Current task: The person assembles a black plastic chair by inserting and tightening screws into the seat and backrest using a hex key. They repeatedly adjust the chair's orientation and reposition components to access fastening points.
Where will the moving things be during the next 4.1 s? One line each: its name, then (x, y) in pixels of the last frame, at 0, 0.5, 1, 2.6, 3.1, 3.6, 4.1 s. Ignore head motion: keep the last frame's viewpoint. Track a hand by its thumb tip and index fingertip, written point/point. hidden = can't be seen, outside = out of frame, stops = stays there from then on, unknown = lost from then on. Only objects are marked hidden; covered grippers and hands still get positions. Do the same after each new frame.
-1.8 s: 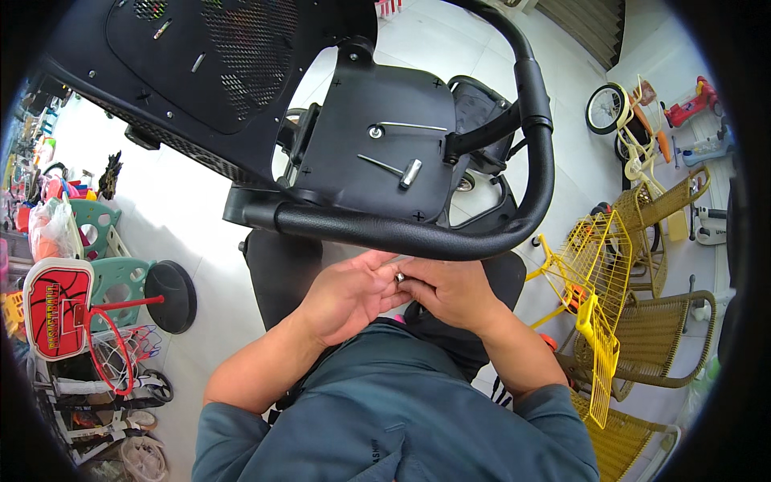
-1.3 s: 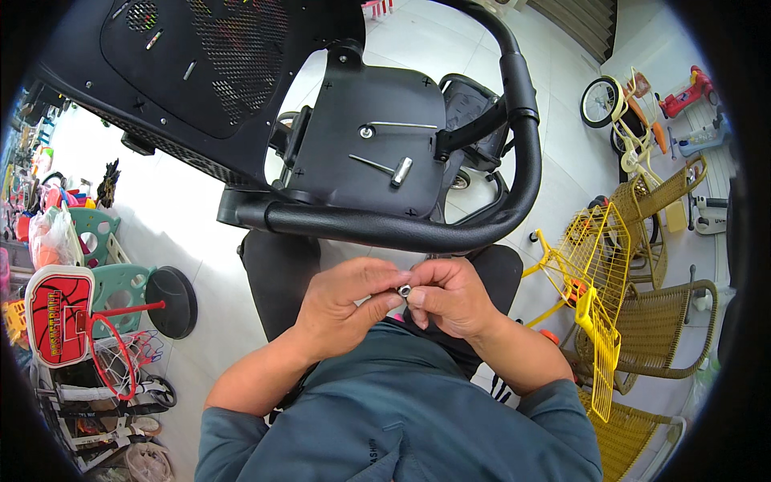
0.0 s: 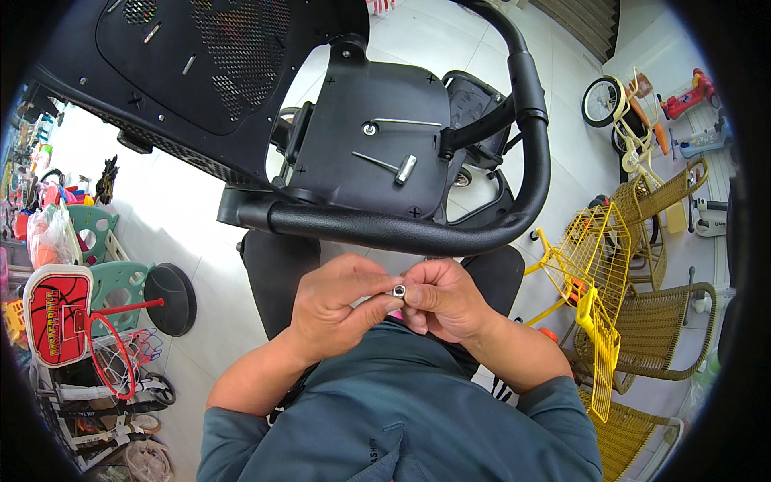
small metal bolt: (399, 290) (394, 289) (397, 289) (330, 175) (152, 207) hidden hidden
black plastic stroller chair: (311, 118) (311, 118) (311, 118) (315, 80) (307, 75) stops
left hand: (395, 301)/(400, 279) (390, 297)/(394, 278) (386, 290)/(390, 266) (341, 189)/(330, 159) (173, 189)/(145, 190) unknown
right hand: (411, 287)/(404, 299) (401, 290)/(395, 290) (392, 297)/(397, 275) (409, 248)/(440, 200) (408, 250)/(440, 202) (410, 245)/(444, 204) (405, 251)/(440, 204)

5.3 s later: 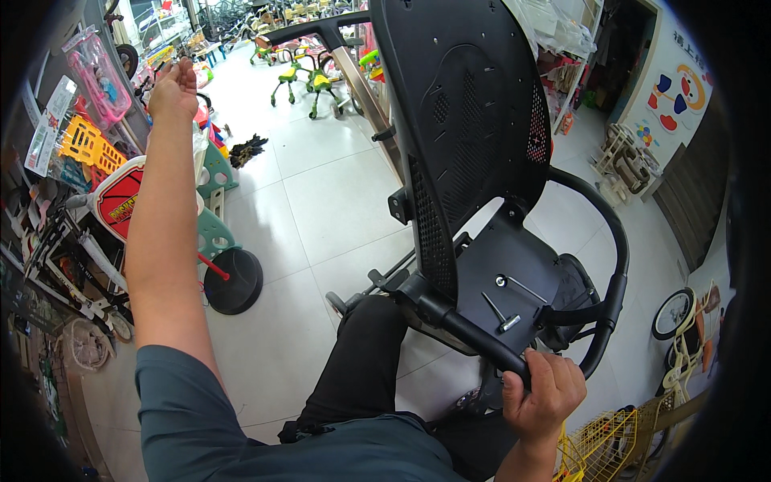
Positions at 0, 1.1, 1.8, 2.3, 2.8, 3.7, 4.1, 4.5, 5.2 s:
small metal bolt: (176, 63) (186, 84) (196, 85) (183, 87) hidden hidden (186, 64) (187, 60) (206, 44)
left hand: (172, 68)/(170, 61) (179, 89)/(191, 84) (192, 86)/(192, 84) (179, 87)/(186, 87) (168, 87)/(161, 90) (173, 74)/(172, 77) (183, 62)/(190, 62) (186, 57)/(193, 58) (205, 43)/(210, 45)
right hand: (505, 369)/(531, 354) (504, 369)/(532, 354) (506, 368)/(533, 354) (501, 370)/(530, 353) (499, 370)/(528, 354) (498, 368)/(527, 354) (499, 369)/(528, 353) (499, 370)/(531, 351) (520, 300)/(523, 276)

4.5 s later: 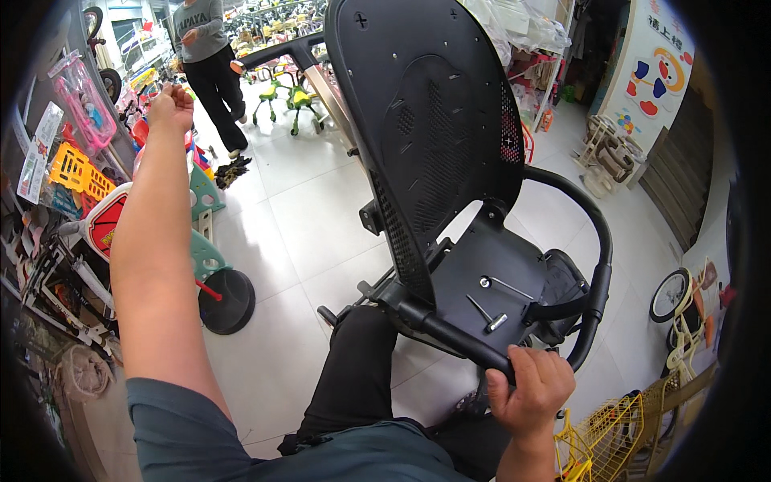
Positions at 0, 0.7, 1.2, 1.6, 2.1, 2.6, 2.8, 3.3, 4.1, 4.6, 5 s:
small metal bolt: (167, 87) (185, 70) (194, 90) hidden hidden hidden hidden hidden hidden hidden hidden
left hand: (167, 84)/(174, 85) (184, 69)/(188, 71) (192, 85)/(193, 87) (210, 114)/(234, 108) (466, 346)/(461, 322) (496, 311)/(501, 297) (503, 315)/(507, 305) (511, 303)/(516, 291) (528, 299)/(534, 280) (463, 161)/(469, 129) (435, 375)/(417, 339)
right hand: (485, 369)/(515, 348) (496, 300)/(496, 276) (478, 327)/(484, 311) (480, 326)/(525, 251) (460, 428)/(470, 419) (486, 317)/(499, 302) (492, 294)/(500, 278) (487, 298)/(499, 277) (497, 278)/(513, 256) (494, 286)/(493, 283) (495, 284)/(495, 284)

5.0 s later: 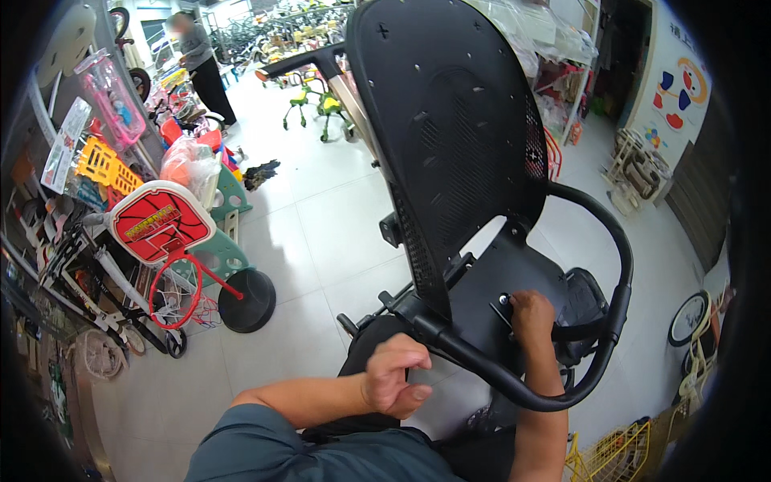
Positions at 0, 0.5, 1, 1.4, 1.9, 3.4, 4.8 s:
black plastic stroller chair: (484, 241) (480, 245) (482, 243) (485, 241) (485, 242) (472, 255) (463, 254)
L-shaped hex key: hidden hidden hidden hidden hidden (517, 311) (530, 325)
T-shaped metal socket wrench: (500, 315) hidden hidden hidden hidden (496, 314) (520, 324)
left hand: (439, 392)/(423, 355) (499, 336)/(502, 296) (503, 333)/(504, 310) (508, 332)/(514, 308) (510, 331)/(507, 305) (481, 348)/(496, 334) (500, 338)/(495, 294)
right hand: (514, 301)/(515, 302) (511, 299)/(512, 301) (515, 299)/(516, 299) (512, 297)/(515, 298) (516, 303)/(520, 303) (507, 354)/(514, 336) (536, 350)/(540, 343)

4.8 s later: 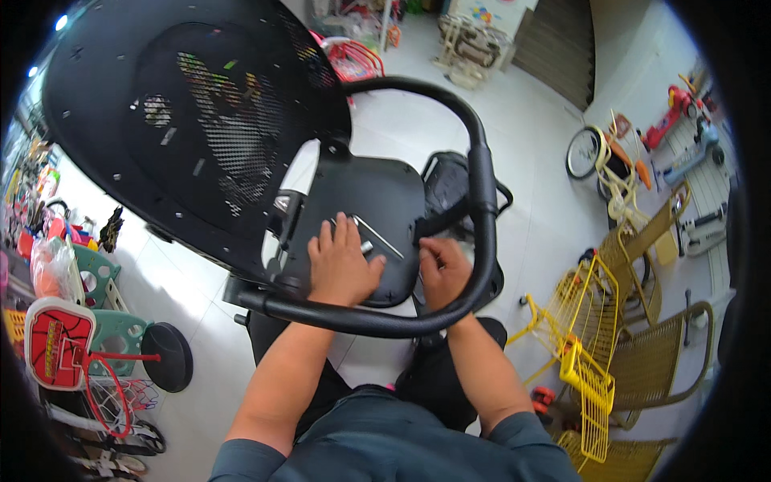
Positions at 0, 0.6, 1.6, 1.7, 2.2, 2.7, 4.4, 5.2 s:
black plastic stroller chair: (295, 199) (284, 193) (268, 203) (270, 199) (276, 200) hidden hidden (277, 200)
left hand: (378, 260)/(347, 220) (351, 246)/(322, 213) (327, 259)/(303, 220) (326, 258)/(302, 219) (333, 255)/(309, 217) unknown
right hand: (422, 253)/(422, 243) (461, 299)/(465, 296) (385, 324)/(396, 322) (406, 338)/(414, 327) (495, 322)/(494, 312) (501, 337)/(504, 326) (502, 339)/(503, 325) (495, 282)/(496, 300)

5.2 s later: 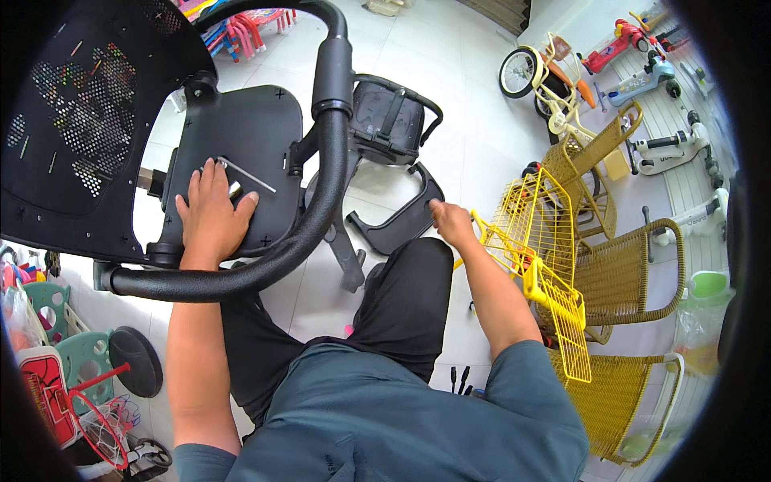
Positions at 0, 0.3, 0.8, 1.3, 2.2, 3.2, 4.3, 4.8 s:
black plastic stroller chair: (169, 159) (169, 162) (172, 152) (195, 128) (200, 113) (199, 109) (188, 176) (189, 176)
L-shaped hex key: (249, 175) (249, 175) (249, 175) hidden hidden hidden (243, 198) (253, 205)
T-shaped metal socket wrench: (234, 188) (234, 188) (234, 188) hidden hidden hidden (204, 216) (209, 210)
left hand: (247, 198)/(214, 166) (252, 198)/(218, 167) (263, 195)/(227, 165) (274, 182)/(245, 157) (291, 188)/(251, 150) (282, 182)/(257, 150) (253, 236)/(241, 215) (243, 239)/(237, 218)
right hand: (431, 202)/(436, 221) (417, 254)/(430, 234) (412, 221)/(420, 225) (272, 171)/(262, 156) (258, 136)/(252, 132) (260, 139)/(258, 133) (261, 186)/(258, 180) (265, 186)/(262, 179)

